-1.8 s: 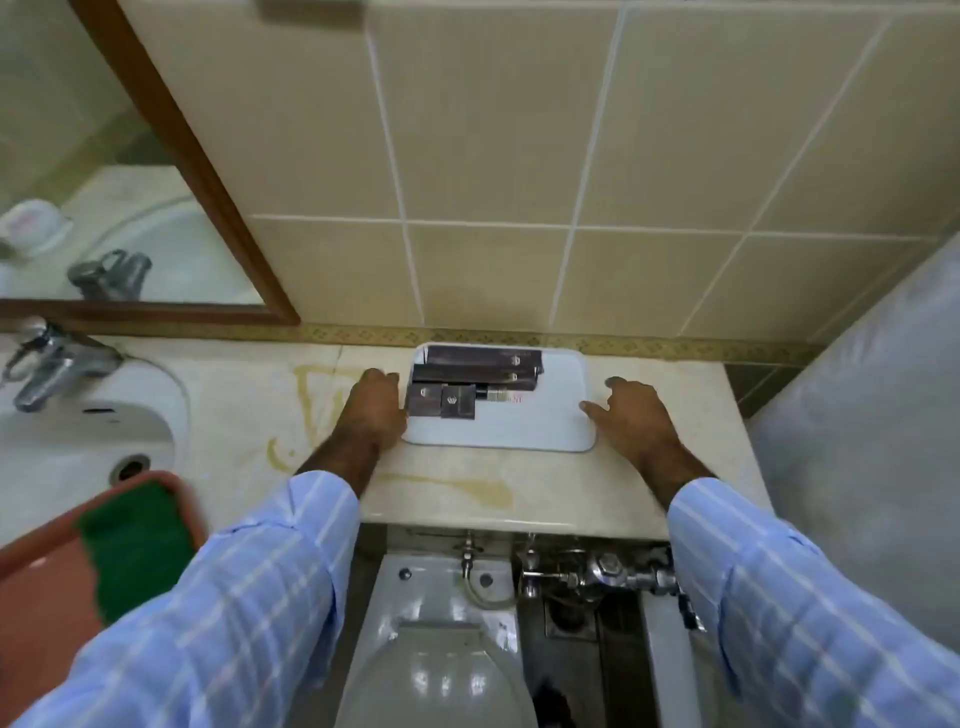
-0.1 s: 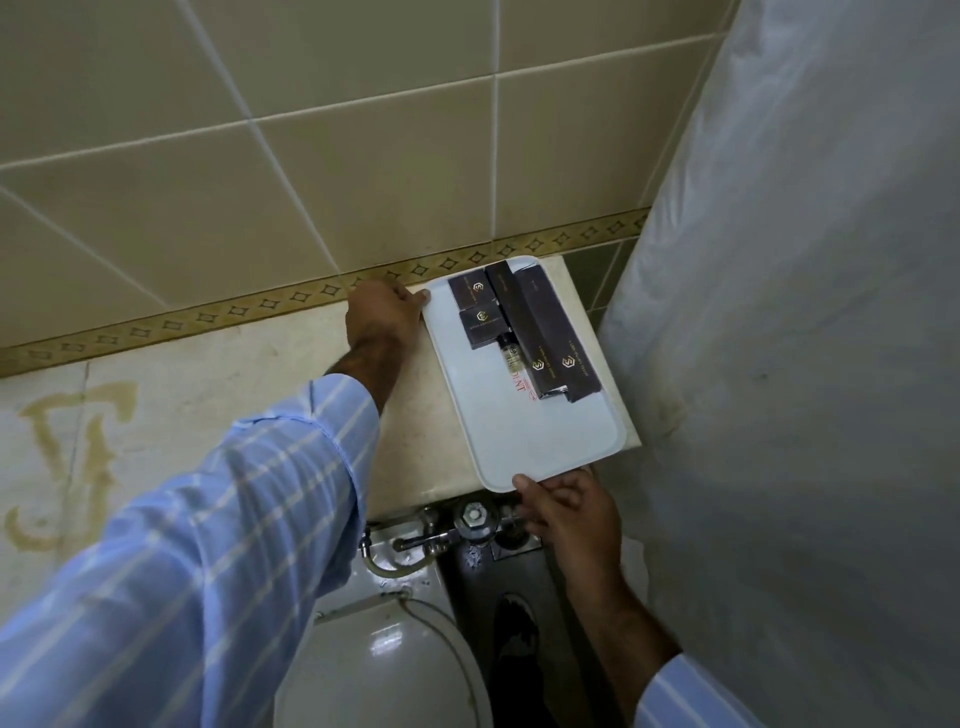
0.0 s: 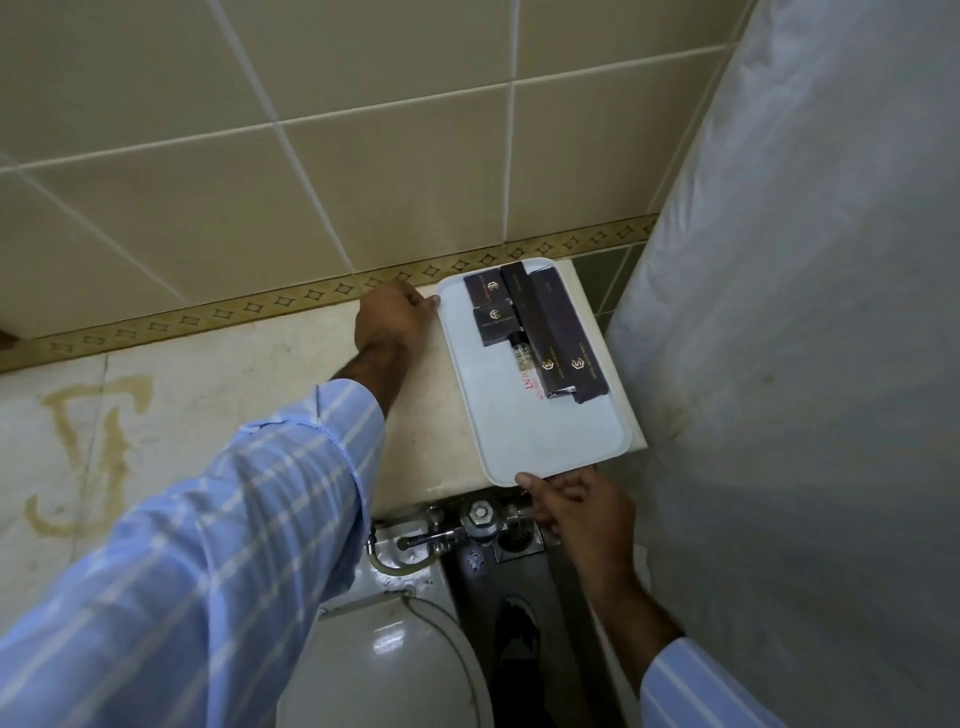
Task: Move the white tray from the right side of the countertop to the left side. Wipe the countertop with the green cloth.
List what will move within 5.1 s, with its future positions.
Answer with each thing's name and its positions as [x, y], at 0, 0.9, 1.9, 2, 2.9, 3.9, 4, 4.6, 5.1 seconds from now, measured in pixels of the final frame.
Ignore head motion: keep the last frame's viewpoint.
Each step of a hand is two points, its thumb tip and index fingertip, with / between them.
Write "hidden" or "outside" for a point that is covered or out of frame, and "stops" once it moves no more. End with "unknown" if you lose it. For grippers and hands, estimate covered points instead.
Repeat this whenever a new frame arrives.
white tray with dark toiletry boxes: [533, 371] [517, 359] stops
green cloth: outside outside outside outside [2, 489] [58, 488] [10, 464] [46, 458] [226, 456]
left hand: [435, 294]/[425, 312] outside outside outside [64, 475]/[31, 454] [117, 484]/[101, 447] [73, 447]/[46, 423] [112, 437]/[82, 415] [157, 428]/[127, 402]
right hand: [519, 476]/[546, 498] outside outside outside/[15, 611] [285, 375]/[280, 329] [289, 366]/[279, 329] [289, 367]/[279, 329] [290, 367]/[280, 330] [193, 454]/[237, 395]

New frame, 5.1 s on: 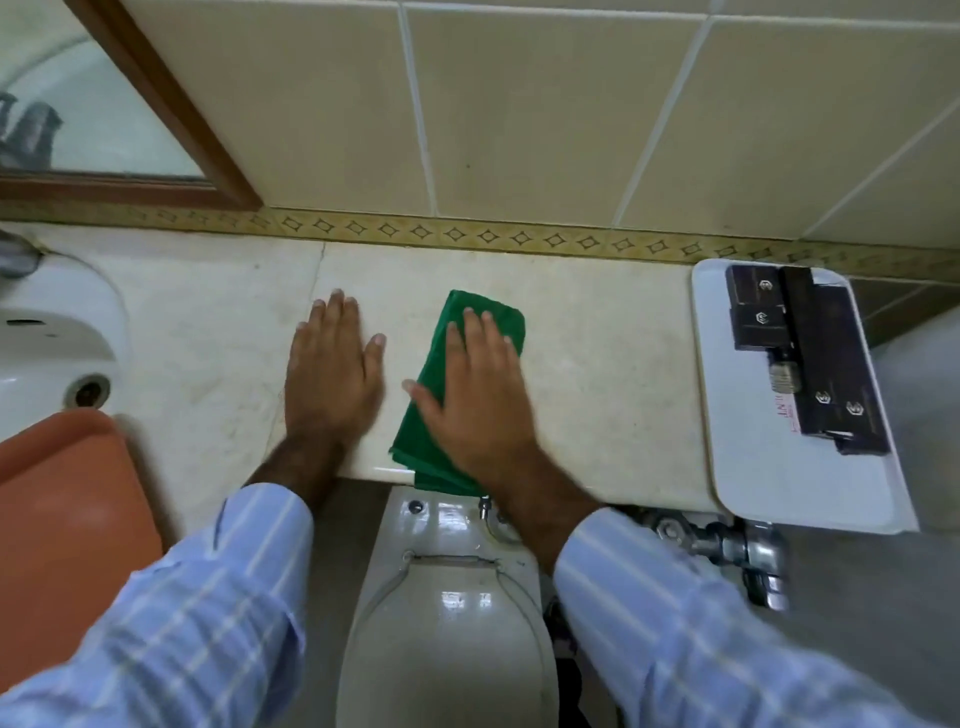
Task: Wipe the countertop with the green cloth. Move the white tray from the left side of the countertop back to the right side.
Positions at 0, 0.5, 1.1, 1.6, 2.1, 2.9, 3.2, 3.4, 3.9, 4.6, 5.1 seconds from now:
green cloth: [459, 390] [573, 409] [600, 375] [613, 393] [416, 414] [367, 381] [260, 307] [267, 319] [240, 325] stops
left hand: [371, 335]/[343, 299] [373, 337]/[344, 300] [372, 337]/[343, 300] [372, 335]/[342, 298] [327, 322]/[317, 293] [286, 348]/[279, 340] [176, 262]/[140, 252] [179, 298]/[154, 296] [402, 299]/[367, 251] [721, 305]/[702, 267] [696, 293]/[670, 276]
right hand: [413, 376]/[457, 325] [526, 391]/[602, 359] [549, 359]/[622, 329] [555, 372]/[631, 343] [362, 424]/[354, 378] [398, 389]/[401, 374] [280, 317]/[274, 313] [299, 341]/[299, 332] [486, 337]/[547, 290] [836, 520]/[829, 559] [876, 540]/[864, 552]

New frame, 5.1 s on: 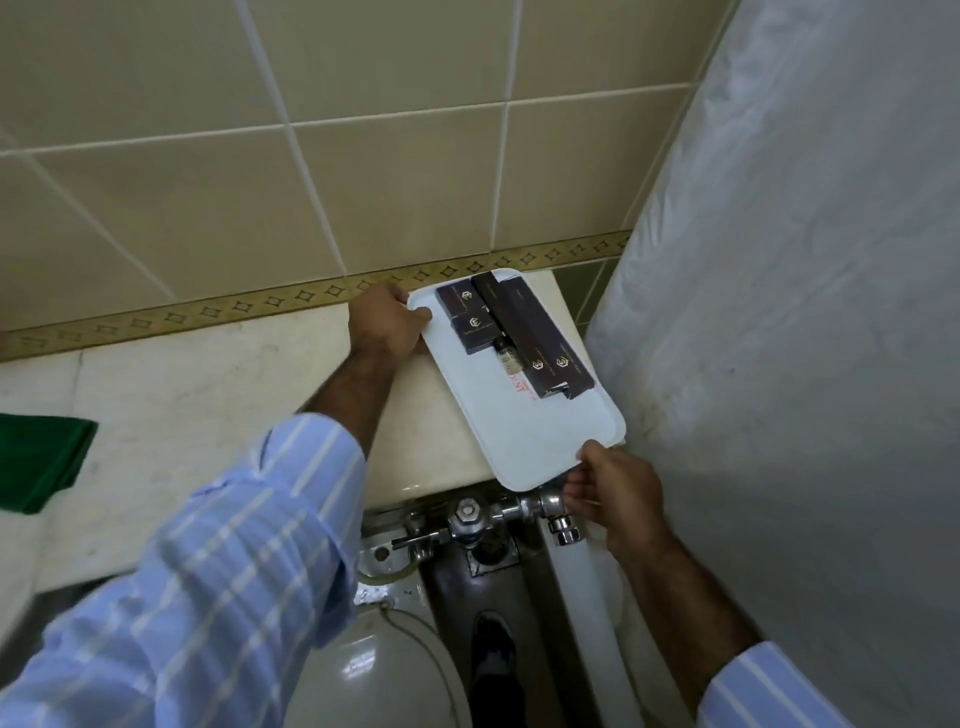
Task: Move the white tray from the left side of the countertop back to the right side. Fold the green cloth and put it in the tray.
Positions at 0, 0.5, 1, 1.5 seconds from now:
white tray with dark toiletry boxes: [516, 378] [314, 385] [281, 369] [267, 368]
green cloth: [39, 458] [39, 458] [39, 458] [69, 450]
left hand: [423, 311]/[405, 302] [190, 432]/[166, 435] [183, 447]/[169, 445] outside
right hand: [581, 460]/[573, 472] [458, 376]/[463, 399] [402, 331]/[412, 338] [155, 360]/[177, 357]

